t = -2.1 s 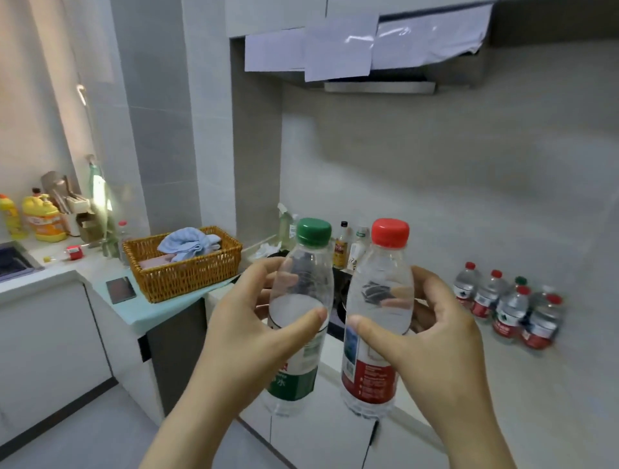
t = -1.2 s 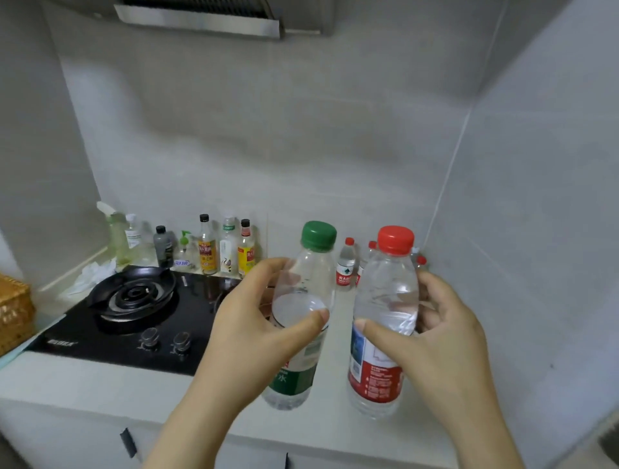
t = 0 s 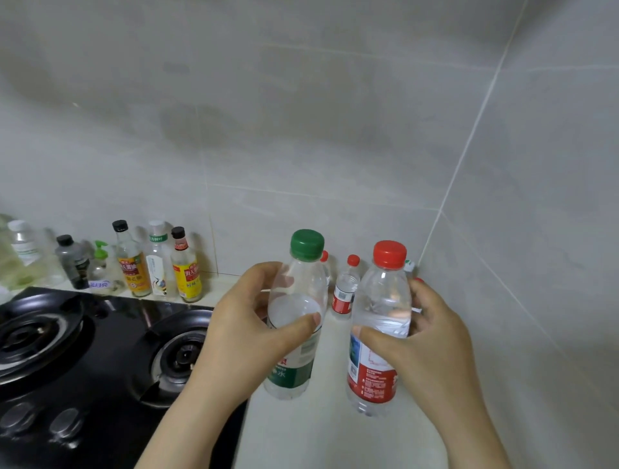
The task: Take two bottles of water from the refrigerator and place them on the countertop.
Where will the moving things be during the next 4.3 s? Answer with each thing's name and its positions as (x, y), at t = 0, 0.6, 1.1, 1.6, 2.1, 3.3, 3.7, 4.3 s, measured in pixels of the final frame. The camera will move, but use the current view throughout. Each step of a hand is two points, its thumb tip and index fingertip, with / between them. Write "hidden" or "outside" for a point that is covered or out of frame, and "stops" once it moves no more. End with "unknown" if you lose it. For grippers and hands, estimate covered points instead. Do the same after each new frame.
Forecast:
green-capped water bottle with green and white label: (295, 317) (285, 288) (306, 279) (312, 290) (310, 300) (313, 291) (318, 292) (320, 290)
red-capped water bottle with blue picture on red and white label: (380, 327) (351, 309) (357, 295) (352, 299) (346, 298) (346, 295) stops
left hand: (316, 319)/(293, 268) (301, 294)/(286, 256) (318, 285)/(307, 255) (321, 302)/(312, 278) (317, 311)/(307, 288) (321, 299)/(311, 280) (325, 300)/(313, 279) (328, 298)/(317, 278)
right hand: (355, 332)/(381, 281) (335, 318)/(358, 285) (342, 305)/(358, 279) (343, 310)/(355, 294) (338, 301)/(350, 295) (340, 301)/(354, 286) (340, 302)/(355, 286) (340, 302)/(358, 280)

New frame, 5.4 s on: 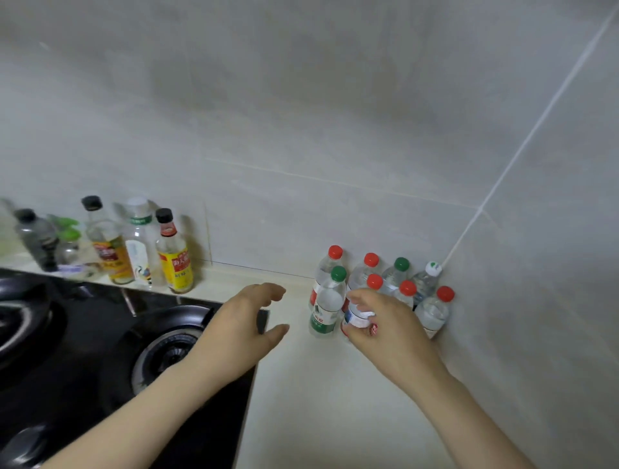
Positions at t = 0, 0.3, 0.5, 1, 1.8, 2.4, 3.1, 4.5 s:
left hand: (285, 324)/(285, 290) (230, 347)/(228, 305) (177, 372)/(172, 322) outside unknown
right hand: (345, 323)/(343, 295) (296, 333)/(290, 298) (249, 334)/(238, 298) outside unknown

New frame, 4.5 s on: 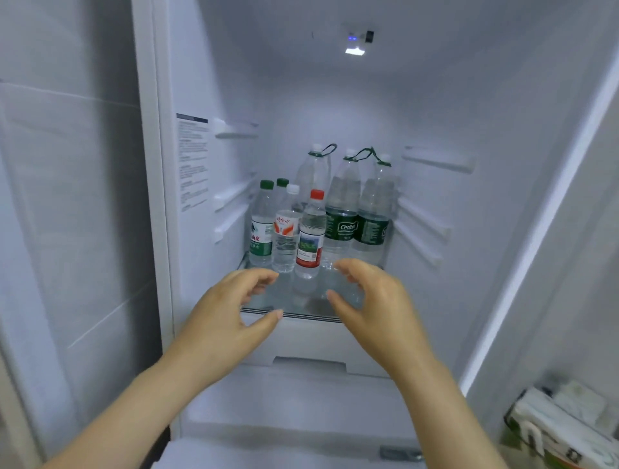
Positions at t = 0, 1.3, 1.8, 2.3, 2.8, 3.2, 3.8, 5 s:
white-capped water bottle with red and white label: (286, 230) (286, 230) (286, 230) (290, 230) (287, 228) (282, 233) (298, 255) (483, 428)
red-capped water bottle with green landscape label: (310, 235) (310, 235) (310, 235) (314, 232) (325, 238) (325, 245) (341, 256) outside
left hand: (280, 313)/(280, 277) (298, 213)/(282, 188) (298, 212)/(283, 187) (296, 221)/(284, 197) (300, 222)/(288, 196) (298, 225)/(283, 198) (308, 243)/(298, 209) (552, 468)/(524, 343)
right hand: (330, 292)/(332, 262) (317, 218)/(324, 200) (307, 224)/(319, 197) (311, 229)/(318, 207) (316, 238)/(328, 217) (314, 242)/(326, 221) (323, 251)/(341, 228) outside

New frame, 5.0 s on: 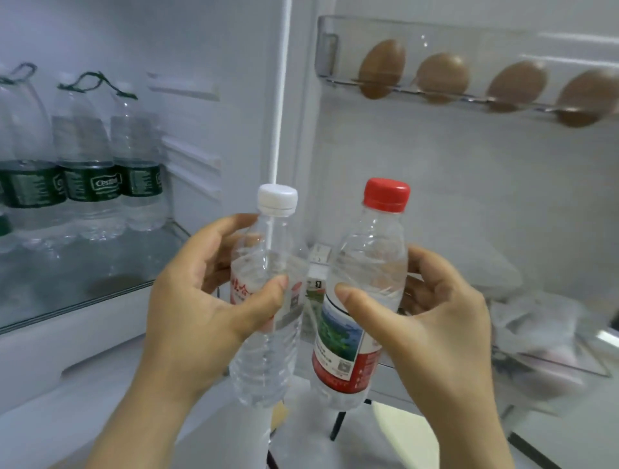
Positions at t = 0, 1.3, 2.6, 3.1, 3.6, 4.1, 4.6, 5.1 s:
white-capped water bottle with red and white label: (268, 298) outside hidden hidden hidden hidden hidden hidden
left hand: (296, 291)/(265, 221) outside unknown

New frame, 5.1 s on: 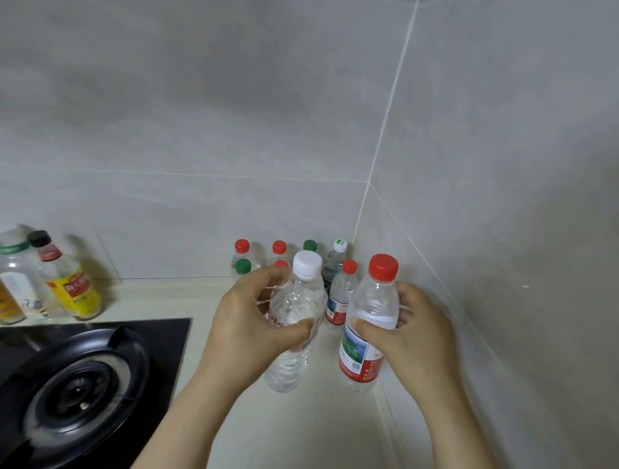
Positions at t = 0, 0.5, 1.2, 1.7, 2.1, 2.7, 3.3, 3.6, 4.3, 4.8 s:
white-capped water bottle with red and white label: (295, 321) (296, 326) (292, 341) (300, 335) (307, 323) (317, 319) stops
red-capped water bottle with green landscape label: (369, 323) (355, 335) (353, 338) (355, 334) (354, 334) (352, 334) stops
left hand: (312, 328)/(295, 274) (312, 325)/(298, 283) (308, 335)/(299, 302) (314, 332)/(306, 298) (320, 321)/(311, 288) (329, 315)/(323, 283) (330, 319)/(321, 287) (330, 321)/(321, 286) (311, 319)/(302, 287) (251, 321)/(254, 284)
right hand: (355, 328)/(373, 299) (343, 324)/(355, 308) (336, 320)/(352, 306) (342, 323)/(357, 300) (340, 321)/(360, 297) (341, 325)/(358, 298) (342, 325)/(357, 297) (343, 322)/(360, 294) (355, 323)/(360, 301) (310, 314)/(304, 277)

